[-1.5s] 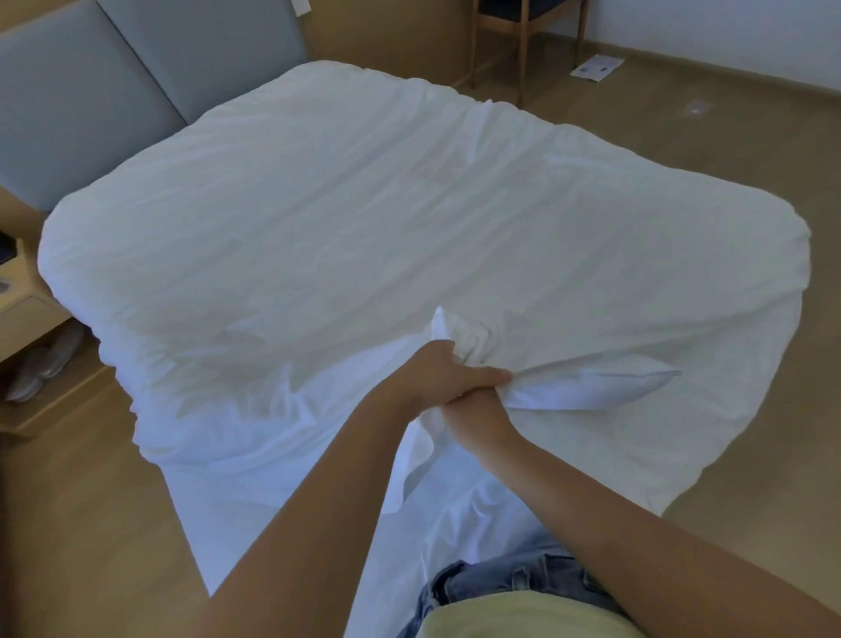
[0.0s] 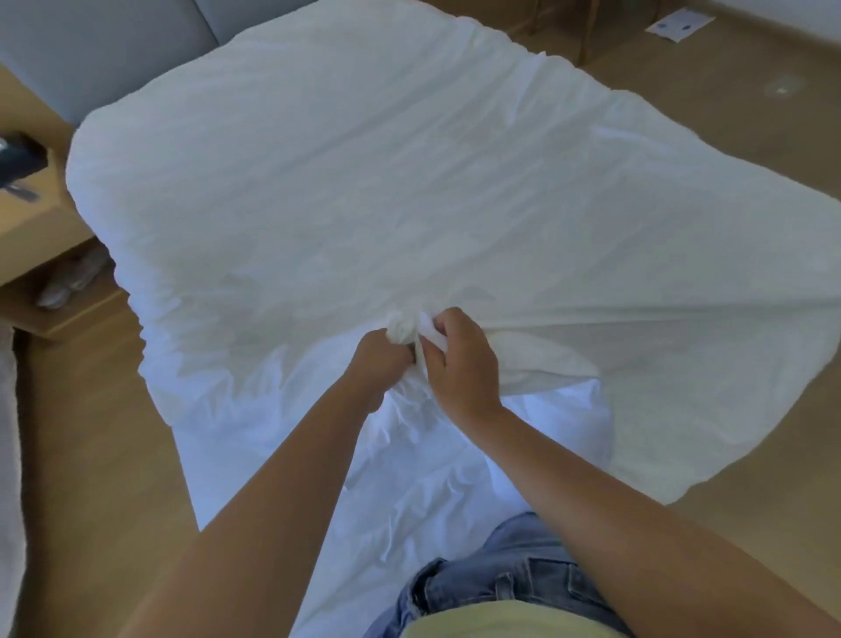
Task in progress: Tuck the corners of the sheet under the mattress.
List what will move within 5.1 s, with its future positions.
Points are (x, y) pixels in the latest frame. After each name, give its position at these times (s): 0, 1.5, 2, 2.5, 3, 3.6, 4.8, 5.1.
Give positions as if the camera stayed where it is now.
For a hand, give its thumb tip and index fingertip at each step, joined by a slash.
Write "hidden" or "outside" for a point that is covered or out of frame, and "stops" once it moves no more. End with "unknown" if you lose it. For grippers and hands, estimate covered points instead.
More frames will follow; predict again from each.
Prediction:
white duvet in cover: (434, 197) (372, 241) (368, 243) (375, 243) (382, 255) (377, 364) (281, 571) (233, 619)
left hand: (413, 359)/(422, 359) (403, 411)/(393, 398) (376, 426)/(363, 404) (380, 418)/(371, 415) (301, 348)/(283, 364) outside outside outside
right hand: (427, 331)/(434, 340) (380, 404)/(369, 403) (381, 392)/(369, 396) (383, 398)/(372, 398) (422, 415)/(429, 401) (487, 599)/(473, 584) outside outside

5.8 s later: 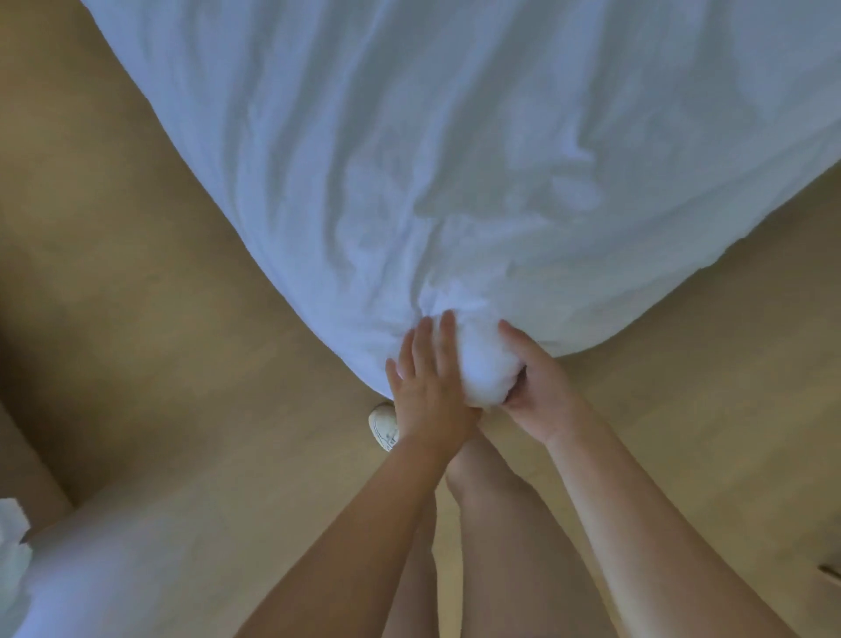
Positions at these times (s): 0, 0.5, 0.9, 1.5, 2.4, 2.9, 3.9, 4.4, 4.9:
white duvet in cover: (473, 132) outside outside outside stops
white bed sheet: outside outside outside outside (551, 104) (538, 112) (631, 151) (764, 76) (808, 30)
left hand: (474, 391)/(436, 311) (336, 169)/(357, 165) outside outside (456, 261)/(464, 244) (474, 265)/(476, 246) (729, 323)/(716, 250) (816, 252)/(833, 252) outside
right hand: (498, 317)/(469, 321) (591, 116)/(581, 120) outside outside (595, 187)/(603, 184) (541, 255)/(510, 208) (753, 279)/(748, 285) (816, 121)/(781, 135) outside

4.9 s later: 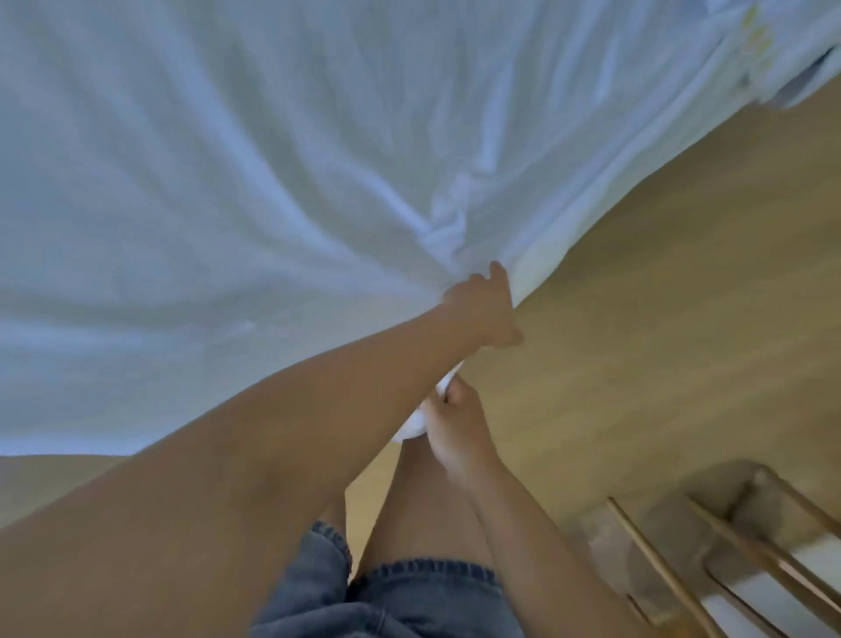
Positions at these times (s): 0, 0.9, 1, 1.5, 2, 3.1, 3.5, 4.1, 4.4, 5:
white duvet in cover: (788, 33) (788, 33) (788, 33) (788, 33) outside outside outside outside outside outside
white bed sheet: (328, 184) (601, 112) (629, 102) outside outside outside outside outside hidden hidden
left hand: (516, 335)/(492, 276) (697, 216)/(658, 207) (702, 188)/(667, 183) outside outside (529, 127)/(454, 224) (416, 297)/(419, 295) outside (37, 498)/(48, 494) outside
right hand: (418, 392)/(420, 415) (737, 213)/(733, 207) (764, 178)/(764, 171) (796, 119)/(790, 133) outside (712, 160)/(690, 96) (469, 268)/(410, 209) (122, 289)/(79, 238) outside outside

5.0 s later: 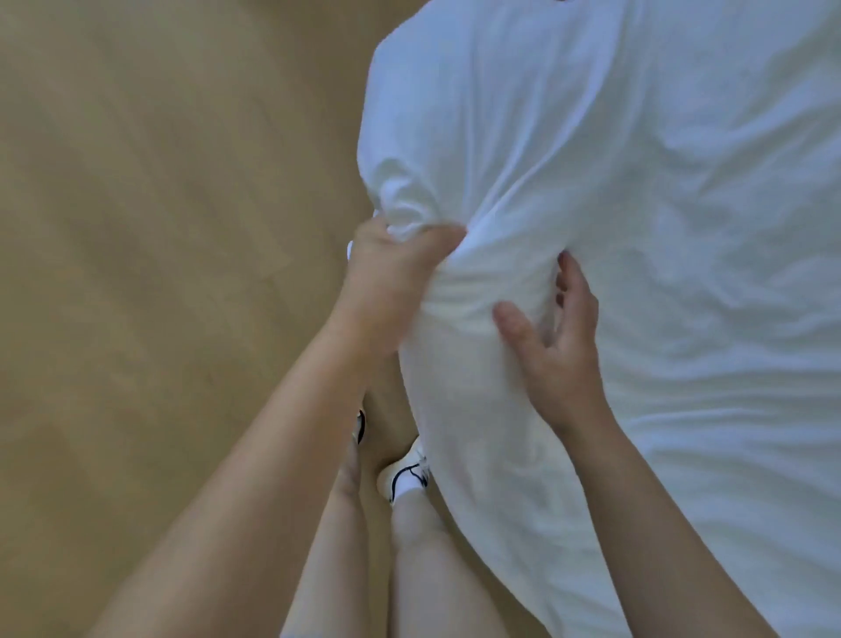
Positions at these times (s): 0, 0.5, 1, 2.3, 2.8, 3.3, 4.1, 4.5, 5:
white duvet in cover: (644, 276) (616, 282) (616, 282) (616, 282) (616, 282) (616, 282) outside outside outside
left hand: (449, 237)/(444, 233) (295, 297)/(289, 297) outside outside outside outside outside outside outside
right hand: (502, 303)/(555, 249) (406, 362)/(426, 326) (463, 17)/(451, 49) outside outside outside outside outside outside

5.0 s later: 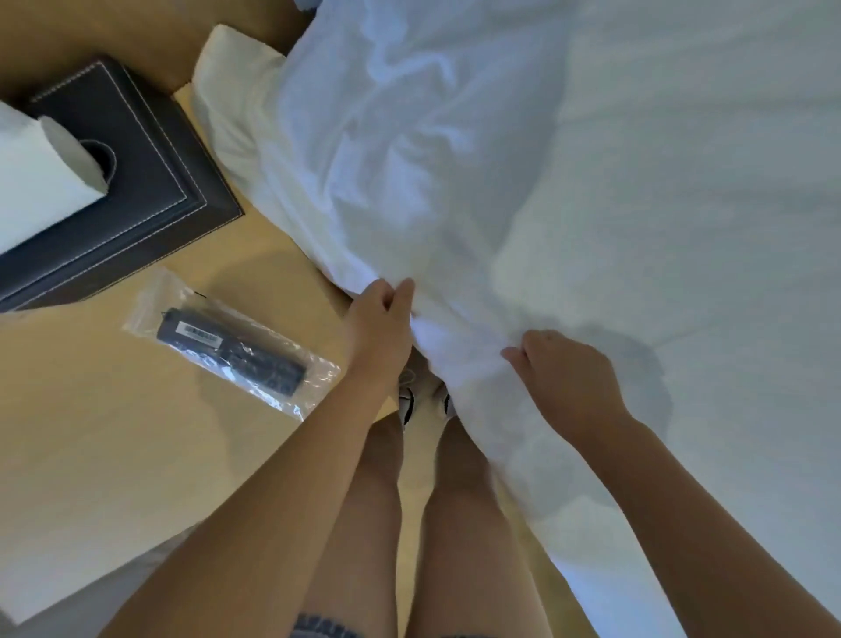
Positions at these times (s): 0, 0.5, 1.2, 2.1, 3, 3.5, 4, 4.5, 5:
white duvet in cover: (644, 250) (639, 227) (649, 325) (649, 360) (706, 518) (698, 521) (719, 555) (715, 569) (727, 620)
left hand: (406, 276)/(396, 313) (439, 300)/(404, 332) (446, 363)/(429, 365) (430, 435)/(437, 446) (443, 514)/(460, 554) (420, 498)/(417, 489) (568, 537)/(574, 531) (549, 566)/(535, 575) (554, 615)/(544, 602)
right hand: (502, 336)/(527, 354) (617, 299)/(633, 344) (557, 420)/(571, 416) (566, 440)/(571, 447) (612, 572)/(612, 582) (616, 629)/(629, 583) (639, 633)/outside outside outside/(645, 633)

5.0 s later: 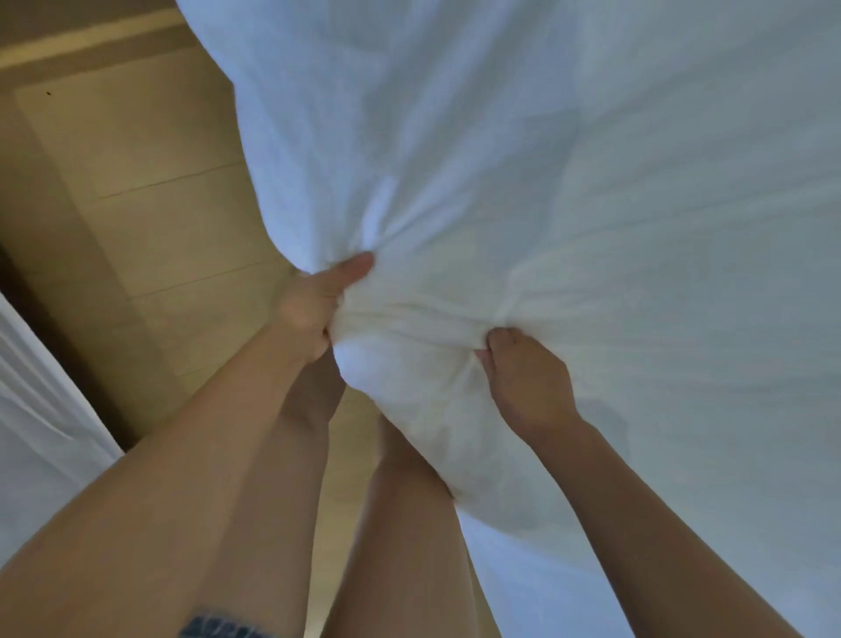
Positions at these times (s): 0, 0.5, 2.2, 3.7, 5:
white duvet in cover: (605, 276) (619, 313) (656, 428) (634, 575) outside
left hand: (378, 261)/(371, 257) (462, 252)/(472, 271) (461, 435)/(475, 430) (506, 518)/(521, 511) (479, 586)/(474, 572)
right hand: (481, 336)/(493, 336) (514, 378)/(527, 401) (563, 530)/(581, 531) (557, 614)/(566, 609) outside

